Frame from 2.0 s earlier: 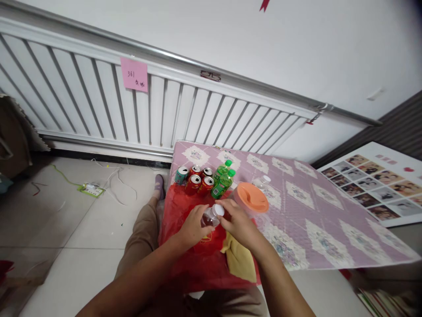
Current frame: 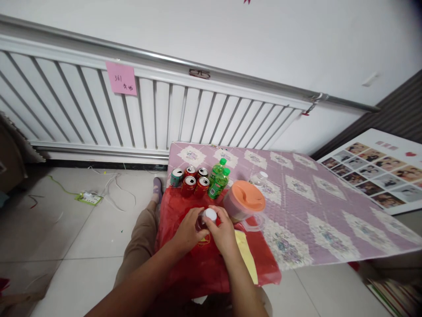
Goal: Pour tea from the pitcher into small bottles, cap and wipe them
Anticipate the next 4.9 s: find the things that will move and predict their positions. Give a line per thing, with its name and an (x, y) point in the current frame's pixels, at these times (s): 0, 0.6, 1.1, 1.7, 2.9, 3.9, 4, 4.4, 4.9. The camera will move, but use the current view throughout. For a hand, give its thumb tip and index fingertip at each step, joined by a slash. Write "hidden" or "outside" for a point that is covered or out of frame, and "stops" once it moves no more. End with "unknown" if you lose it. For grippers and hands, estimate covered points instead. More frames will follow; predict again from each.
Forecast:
yellow cloth: (246, 255) (246, 255) (246, 255) (233, 243) (202, 212) (222, 229) (220, 228) (213, 255) (215, 237)
right hand: (205, 216)/(206, 207) (207, 218)/(206, 206) (207, 219)/(207, 207) (229, 254)/(232, 237) (207, 216)/(203, 207) (219, 228)/(219, 211) (218, 228)/(217, 209) (220, 263)/(213, 241) (218, 241)/(222, 222)

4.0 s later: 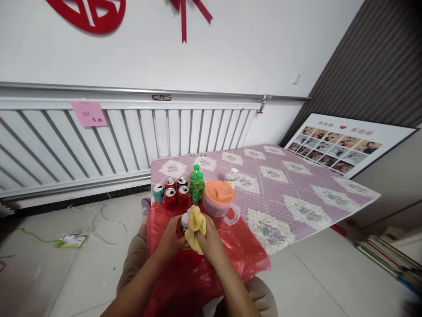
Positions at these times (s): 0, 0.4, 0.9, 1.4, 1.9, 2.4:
yellow cloth: (196, 227) (196, 256) (194, 237) (200, 250) (187, 239) (200, 234)
left hand: (190, 235)/(186, 217) (187, 236)/(187, 215) (188, 234)/(192, 215) (186, 234)/(181, 208) (184, 229)/(181, 213) (184, 235)/(183, 209)
right hand: (198, 228)/(195, 211) (206, 262)/(197, 243) (200, 241)/(201, 222) (205, 253)/(203, 235) (192, 246)/(191, 227) (203, 236)/(204, 220)

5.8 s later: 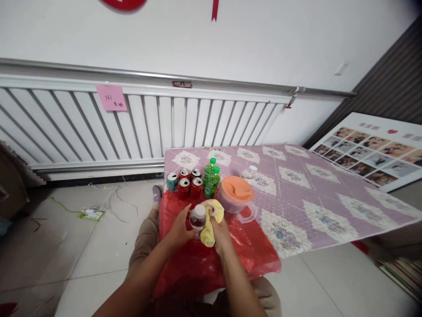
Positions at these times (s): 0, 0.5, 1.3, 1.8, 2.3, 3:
left hand: (196, 230)/(192, 205) (200, 227)/(194, 212) (198, 230)/(194, 214) (199, 230)/(198, 210) (202, 229)/(194, 214) (200, 224)/(196, 205)
right hand: (208, 211)/(208, 207) (198, 219)/(207, 206) (198, 219)/(206, 205) (208, 219)/(207, 210) (198, 217)/(207, 202) (202, 216)/(204, 207)

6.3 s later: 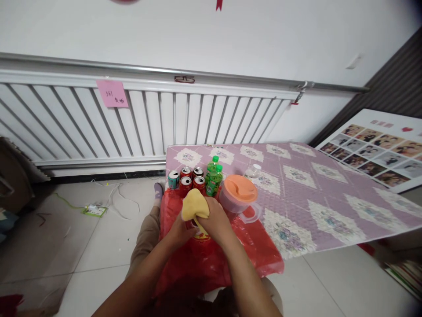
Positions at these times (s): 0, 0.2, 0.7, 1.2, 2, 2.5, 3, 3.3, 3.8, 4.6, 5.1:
small clear tea bottle with white cap: (193, 224) (195, 221) (196, 218) (192, 220) (198, 217) (197, 217) (198, 213) (198, 211) (197, 219) stops
yellow cloth: (195, 206) (199, 203) (214, 216) (206, 213) (215, 219) (214, 221) (200, 227) (201, 230) (228, 226) (212, 216) (214, 226)
right hand: (197, 213)/(197, 202) (200, 207)/(198, 198) (210, 210)/(209, 203) (197, 217)/(209, 206) (208, 216)/(211, 209) (209, 218)/(212, 210) (204, 234)/(206, 218) (213, 239)/(206, 220) (226, 232)/(226, 218) (207, 209)/(204, 204) (211, 222)/(207, 211)

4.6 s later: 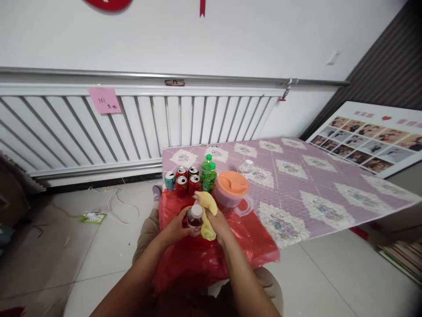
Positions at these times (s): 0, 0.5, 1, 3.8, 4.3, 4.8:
yellow cloth: (208, 211) (210, 221) (207, 217) (216, 239) (215, 235) (224, 224)
left hand: (194, 230)/(195, 207) (198, 229)/(191, 206) (200, 226)/(194, 204) (203, 222)/(194, 196) (200, 223)/(191, 205) (196, 225)/(189, 202)
right hand: (202, 205)/(200, 201) (207, 217)/(203, 208) (204, 219)/(202, 209) (219, 221)/(208, 220) (214, 223)/(211, 220) (214, 224)/(216, 219)

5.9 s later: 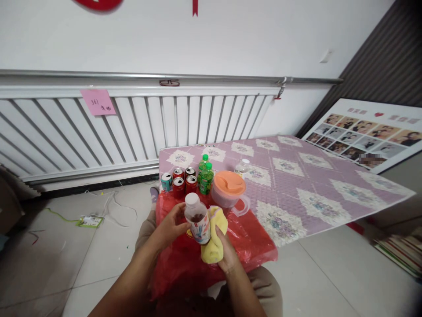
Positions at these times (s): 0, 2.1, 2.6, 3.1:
small clear tea bottle with white cap: (198, 219) (184, 218) (184, 214) (187, 215)
yellow cloth: (215, 236) (207, 250) (221, 236) (221, 240)
left hand: (195, 226)/(193, 204) (188, 223)/(183, 207) (187, 216)/(180, 199) (192, 216)/(183, 199)
right hand: (214, 225)/(208, 220) (207, 236)/(199, 236) (219, 230)/(214, 230) (220, 233)/(216, 232)

